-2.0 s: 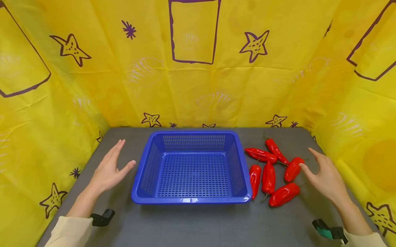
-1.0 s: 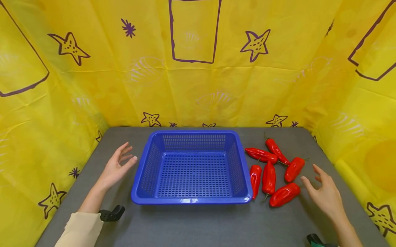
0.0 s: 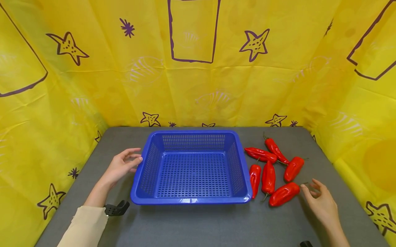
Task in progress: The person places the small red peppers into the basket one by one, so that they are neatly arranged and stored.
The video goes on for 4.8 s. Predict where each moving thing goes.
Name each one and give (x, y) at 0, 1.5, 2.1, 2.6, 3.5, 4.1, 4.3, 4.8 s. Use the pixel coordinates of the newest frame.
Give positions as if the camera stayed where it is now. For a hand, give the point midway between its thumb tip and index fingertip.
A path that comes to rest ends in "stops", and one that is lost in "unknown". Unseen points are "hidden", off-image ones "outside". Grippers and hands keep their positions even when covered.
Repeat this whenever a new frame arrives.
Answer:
small red pepper: (284, 195) (284, 195) (283, 193) (283, 193) (287, 195) (287, 190) (285, 186) (281, 176)
right hand: (309, 185) (294, 188) (292, 184) (287, 183) (289, 183) (289, 176) (287, 173) (281, 162)

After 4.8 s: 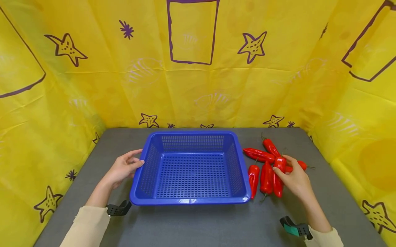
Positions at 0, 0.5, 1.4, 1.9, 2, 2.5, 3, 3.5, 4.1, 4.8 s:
small red pepper: (279, 176) (276, 170) (259, 153) (243, 150) (240, 150) (224, 149) (213, 149) (203, 151) (192, 154) (182, 160)
right hand: (279, 163) (275, 155) (258, 139) (240, 137) (236, 137) (220, 136) (209, 136) (198, 138) (187, 143) (176, 150)

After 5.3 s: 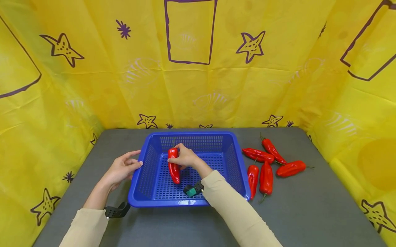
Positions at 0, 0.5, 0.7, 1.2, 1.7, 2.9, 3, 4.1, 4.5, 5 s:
small red pepper: (174, 165) (169, 170) (166, 172) (162, 175) (160, 177) stops
right hand: (168, 156) (163, 161) (161, 163) (157, 167) (156, 168) (156, 169) (157, 169) (160, 153) (162, 149) (172, 141)

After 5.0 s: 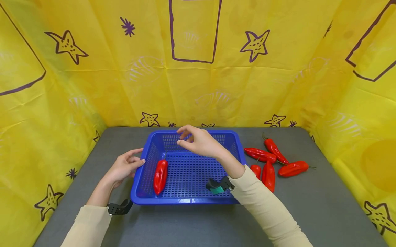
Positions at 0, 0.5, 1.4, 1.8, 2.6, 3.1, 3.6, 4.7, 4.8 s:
right hand: (175, 139) (196, 131) (235, 133) (246, 139) (258, 158) (257, 168) (256, 173) stops

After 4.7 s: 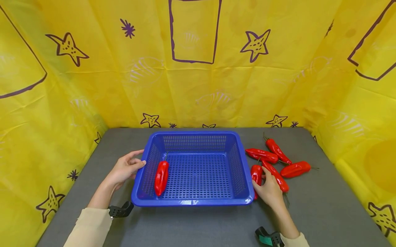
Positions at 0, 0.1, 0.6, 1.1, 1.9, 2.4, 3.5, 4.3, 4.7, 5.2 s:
small red pepper: (257, 180) (257, 179) (257, 177) (257, 177) (261, 167) (262, 162) (254, 143) (231, 140) (221, 141) (211, 142)
right hand: (257, 175) (257, 175) (258, 176) (258, 174) (262, 163) (263, 158) (256, 139) (231, 135) (221, 137) (210, 139)

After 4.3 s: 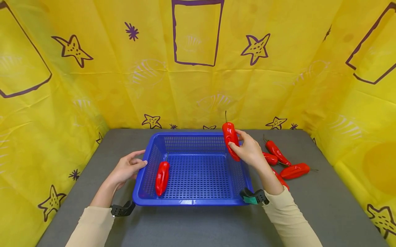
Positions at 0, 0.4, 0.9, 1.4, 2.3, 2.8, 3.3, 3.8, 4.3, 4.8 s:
small red pepper: (231, 141) (222, 142) (212, 143) (202, 145) (188, 157) (184, 164) (181, 170) (179, 173) (177, 174) (176, 175)
right hand: (231, 137) (221, 138) (211, 140) (200, 142) (186, 155) (181, 163) (179, 169) (178, 174) (175, 173) (174, 174)

